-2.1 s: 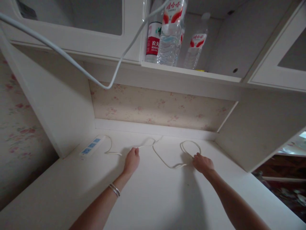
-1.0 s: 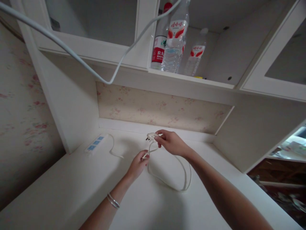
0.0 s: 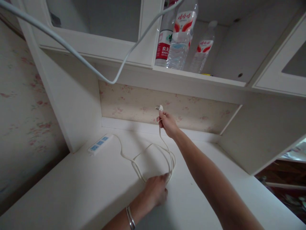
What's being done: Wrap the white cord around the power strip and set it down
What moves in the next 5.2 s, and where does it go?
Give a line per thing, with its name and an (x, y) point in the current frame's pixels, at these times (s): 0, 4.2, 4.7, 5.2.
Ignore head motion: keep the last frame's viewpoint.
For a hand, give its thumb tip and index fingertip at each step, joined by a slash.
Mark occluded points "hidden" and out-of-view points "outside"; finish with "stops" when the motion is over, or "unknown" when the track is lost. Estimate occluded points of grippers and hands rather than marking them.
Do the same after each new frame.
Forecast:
white power strip with cord: (100, 144) (97, 143) (98, 142) (102, 136)
left hand: (165, 190)/(171, 177) (128, 148)/(131, 154) unknown
right hand: (159, 110)/(159, 115) (137, 156)/(137, 163) (174, 163)/(174, 168) (202, 154)/(204, 158)

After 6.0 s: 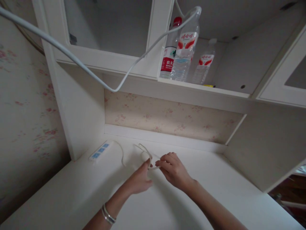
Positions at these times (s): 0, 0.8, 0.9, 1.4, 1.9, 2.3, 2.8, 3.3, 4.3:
left hand: (152, 180)/(155, 162) (146, 181)/(151, 173) (144, 186)/(152, 176) (143, 189)/(153, 182) (148, 196)/(155, 196) (153, 199)/(155, 201) (144, 190)/(158, 185) (133, 169)/(137, 168) (139, 173)/(139, 174)
right hand: (161, 166)/(156, 165) (170, 175)/(172, 167) (168, 171)/(168, 169) (182, 158)/(178, 155) (163, 141)/(157, 134) (153, 158)/(153, 155) (170, 182)/(167, 169) (170, 168)/(168, 159) (174, 157)/(172, 150)

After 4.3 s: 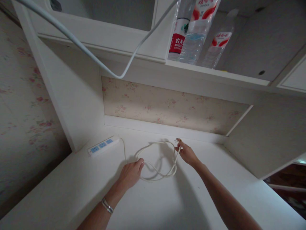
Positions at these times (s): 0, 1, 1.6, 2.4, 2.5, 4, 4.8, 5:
left hand: (143, 164)/(142, 165) (142, 161)/(138, 164) (144, 171)/(144, 169) (141, 161)/(142, 159) (141, 160)/(142, 158) (137, 158)/(137, 157) (129, 152)/(130, 150) (124, 149)/(124, 148)
right hand: (176, 148)/(175, 141) (221, 157)/(224, 155) (185, 143)/(180, 140) (153, 156)/(151, 157) unknown

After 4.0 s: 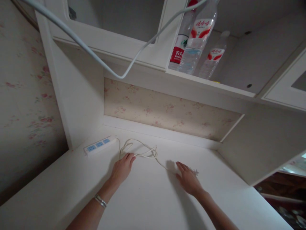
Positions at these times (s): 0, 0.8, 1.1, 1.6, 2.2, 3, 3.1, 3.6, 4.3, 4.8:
left hand: (133, 158)/(134, 157) (127, 152)/(128, 150) (122, 148)/(122, 148) (134, 149)/(132, 158) (145, 161)/(145, 164) (141, 157)/(145, 155) (140, 156)/(143, 155) (138, 154)/(139, 153) (141, 156)/(141, 155) (142, 159)/(142, 159)
right hand: (180, 173)/(177, 163) (201, 168)/(197, 166) (222, 169)/(220, 168) unknown

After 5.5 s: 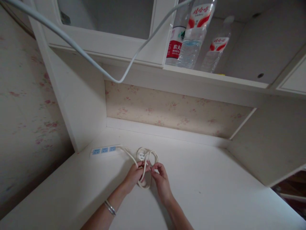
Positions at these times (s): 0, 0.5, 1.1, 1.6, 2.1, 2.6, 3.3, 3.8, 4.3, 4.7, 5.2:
white power strip with cord: (105, 151) (104, 151) (103, 151) (96, 149) (96, 150) (106, 153) (111, 156) (116, 156) (117, 156) (111, 161) (111, 159)
left hand: (151, 167)/(151, 166) (150, 169)/(149, 171) (148, 166)/(144, 174) (136, 152)/(135, 159) (134, 146)/(136, 153) (151, 157)/(155, 156) (143, 158)/(145, 160) (150, 162)/(148, 159) (144, 162)/(143, 159) (139, 161)/(140, 155) (135, 159)/(134, 152)
right hand: (153, 170)/(154, 168) (146, 164)/(146, 169) (193, 133)/(191, 136) unknown

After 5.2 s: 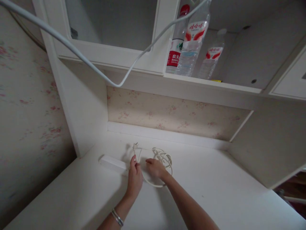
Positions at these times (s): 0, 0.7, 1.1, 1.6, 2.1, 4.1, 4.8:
white power strip with cord: (114, 164) (114, 164) (113, 163) (104, 158) (108, 158) (121, 163) (119, 162)
left hand: (137, 164)/(135, 156) (138, 162)/(138, 156) (139, 159)/(139, 156) (127, 156)/(129, 156) (130, 151)/(132, 156) (141, 163)/(142, 159) (137, 158)/(138, 160)
right hand: (148, 162)/(144, 163) (138, 152)/(135, 159) unknown

